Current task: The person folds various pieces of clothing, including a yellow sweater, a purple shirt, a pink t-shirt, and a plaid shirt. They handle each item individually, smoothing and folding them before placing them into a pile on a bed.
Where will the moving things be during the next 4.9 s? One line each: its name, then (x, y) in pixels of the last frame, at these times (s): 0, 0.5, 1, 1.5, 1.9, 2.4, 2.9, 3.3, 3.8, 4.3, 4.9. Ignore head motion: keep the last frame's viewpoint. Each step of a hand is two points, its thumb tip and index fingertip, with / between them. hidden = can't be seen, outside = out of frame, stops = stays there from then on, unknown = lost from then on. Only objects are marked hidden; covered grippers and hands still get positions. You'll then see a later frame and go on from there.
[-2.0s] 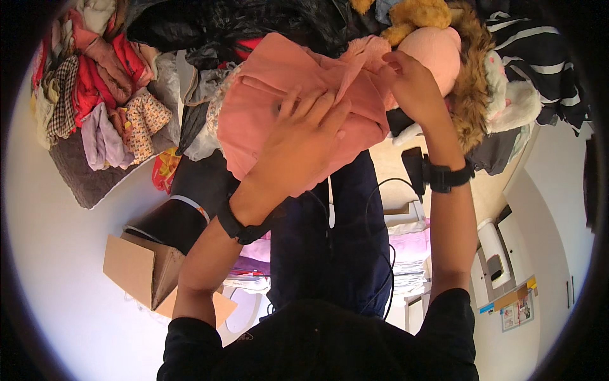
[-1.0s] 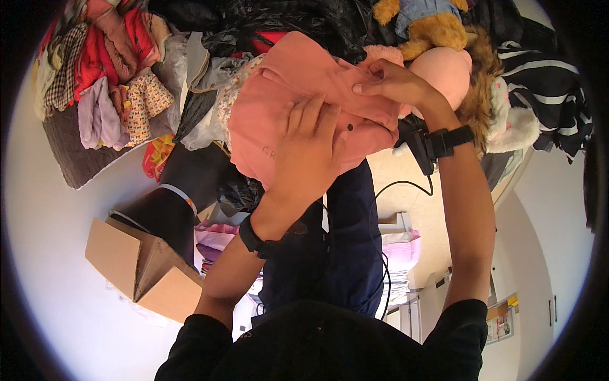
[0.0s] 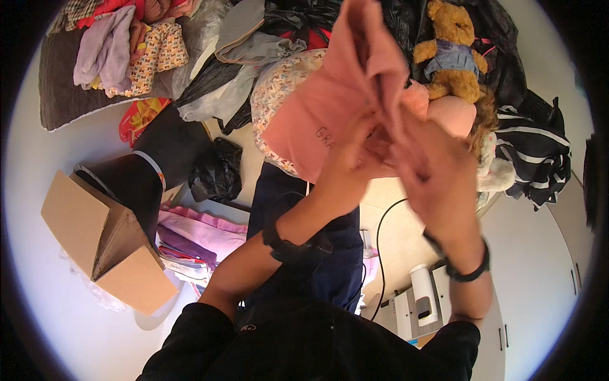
salmon pink shirt: (347, 100) (318, 135) (324, 142) (329, 140) (332, 145) (185, 100) (94, 44) (113, 42) (99, 51) (89, 45) (89, 45)
light blue shorts: hidden hidden hidden hidden hidden hidden hidden hidden hidden (346, 5) (363, 14)
left hand: (375, 156)/(377, 120) (248, 132)/(270, 114) (298, 150)/(301, 132) (279, 114)/(265, 87) (290, 129)/(285, 112) (128, 101)/(136, 79) (72, 61)/(65, 60) (109, 58)/(108, 50) (89, 60)/(85, 61) (155, 97)/(151, 80) (185, 135)/(184, 120)
right hand: (401, 156)/(398, 113) (332, 208)/(341, 180) (371, 179)/(373, 169) (364, 171)/(371, 154) (365, 177)/(366, 173) (251, 117)/(261, 90) (98, 40)/(107, 27) (120, 39)/(132, 29) (285, 9)/(289, 11) (358, 0)/(366, 2) (362, 5)/(365, 9)

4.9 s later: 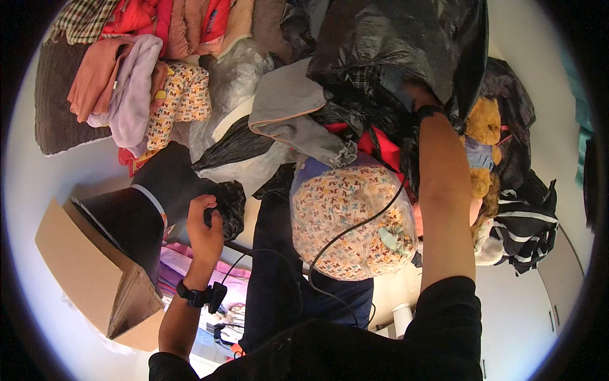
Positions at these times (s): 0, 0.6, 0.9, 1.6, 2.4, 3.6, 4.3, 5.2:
light blue shorts: (398, 88) (435, 126) (438, 293) (357, 266) (327, 249) (380, 232) (392, 294) (370, 236)
left hand: (213, 216)/(213, 201) (229, 218)/(228, 204) (365, 245)/(363, 199) (302, 263)/(300, 239) (285, 240)/(284, 227) (347, 286)/(373, 270) (316, 317)/(338, 318) (331, 248)/(322, 227)
right hand: (399, 79)/(400, 81) (463, 140)/(453, 127) (470, 357)/(474, 342) (406, 294)/(410, 278) (363, 269)/(364, 255) (409, 271)/(404, 260) (407, 331)/(406, 305) (413, 236)/(419, 221)

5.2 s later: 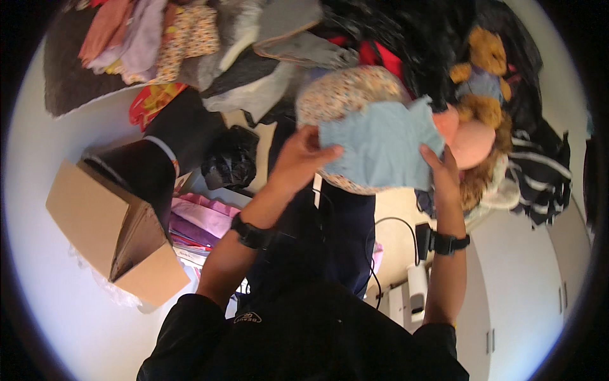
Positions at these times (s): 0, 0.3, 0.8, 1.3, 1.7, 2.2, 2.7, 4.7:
light blue shorts: (381, 145) (395, 148) (131, 58) (97, 28) stops
black plaid pants: hidden hidden hidden hidden hidden (374, 27) outside hidden
left hand: (340, 150)/(331, 134) (341, 160)/(340, 141) (90, 71)/(81, 58) (86, 51)/(81, 51) (252, 105)/(251, 97) (263, 125)/(266, 117) (295, 130)/(303, 120) unknown
right hand: (424, 147)/(430, 140) (436, 150)/(445, 130) (158, 46)/(176, 8) (170, 28)/(175, 12) (387, 45)/(385, 38) (363, 6)/(379, 1) (436, 41)/(442, 26) unknown

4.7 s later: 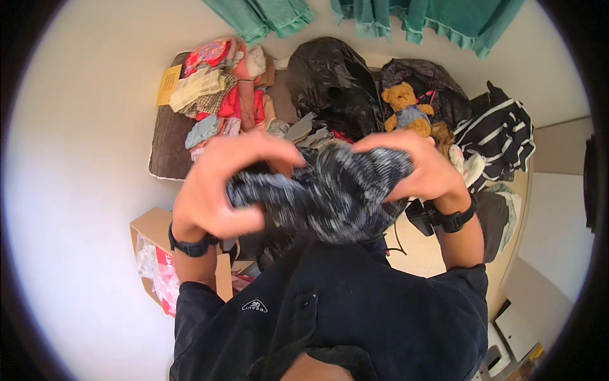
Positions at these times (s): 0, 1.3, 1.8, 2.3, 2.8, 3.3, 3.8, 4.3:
black plaid pants: (328, 190) (301, 282) (368, 297) (408, 288) (375, 293) (319, 340) (334, 347) (313, 350)
left hand: (264, 222)/(296, 177) (266, 256)/(263, 262) (320, 298)/(327, 293) (354, 295)/(347, 289) (346, 292)/(331, 290) (326, 349)/(308, 346) (327, 346)/(298, 353) (311, 350)/(280, 338)
right hand: (383, 209)/(348, 154) (368, 316)/(406, 262) (415, 295)/(400, 286) (447, 287)/(446, 279) (395, 286)/(408, 264) (332, 341)/(333, 328) (355, 339)/(337, 336) (323, 354)/(299, 339)

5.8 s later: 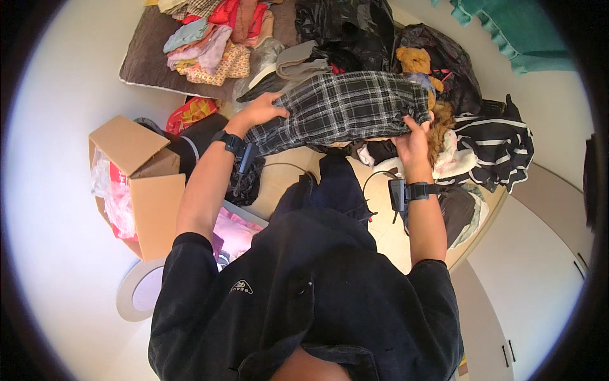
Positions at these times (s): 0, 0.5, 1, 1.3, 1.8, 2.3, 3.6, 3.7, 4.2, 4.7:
black plaid pants: (343, 108) (350, 111) (352, 114) (341, 115) (246, 82) (228, 118) (201, 122) (188, 129) (153, 196) (192, 289)
gray fleece pants: (300, 62) (300, 62) (300, 62) (300, 62) (298, 60) (297, 58) (277, 14) (277, 7) (234, 82) (223, 296)
left hand: (287, 113)/(289, 104) (300, 111)/(298, 99) (304, 118)/(309, 98) (291, 133)/(308, 112) (218, 103)/(240, 88) (212, 138)/(217, 128) (202, 150)/(197, 140) (195, 157)/(185, 149) (175, 211)/(160, 209) (250, 287)/(236, 283)
right hand: (404, 117)/(410, 103) (401, 125)/(409, 115) (397, 130)/(410, 117) (387, 124)/(389, 95) (275, 63)/(277, 51) (291, 63)/(295, 68) (284, 10)/outside (291, 5)/outside (261, 90)/(206, 47) (215, 294)/(198, 278)

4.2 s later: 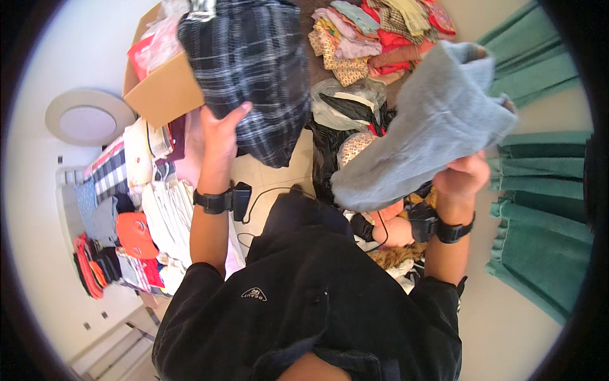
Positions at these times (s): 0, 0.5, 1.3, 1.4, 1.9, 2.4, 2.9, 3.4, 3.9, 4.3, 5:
black plaid pants: (249, 71) (171, 172) (179, 356) (186, 363) outside outside (147, 376) (121, 359) (97, 339) (93, 329) (87, 314)
gray fleece pants: (433, 129) (225, 211) (210, 353) (216, 360) outside outside (158, 377) (133, 365) (108, 344) (95, 333) (89, 320)
left hand: (249, 104)/(235, 84) (225, 226)/(216, 211) (218, 372)/(195, 351) (226, 376)/(204, 360) outside outside outside/(157, 376) (132, 364)/(127, 362) (110, 345)/(107, 343) (107, 326)/(105, 323) (103, 313)/(102, 310)
right hand: (452, 160)/(445, 96) (229, 210)/(227, 180) (203, 353)/(185, 336) (210, 363)/(191, 348) outside outside/(172, 380) (153, 378)/(142, 371) (130, 364)/(117, 354) (105, 342)/(97, 337) (87, 338)/(82, 335) (77, 323)/(74, 320)

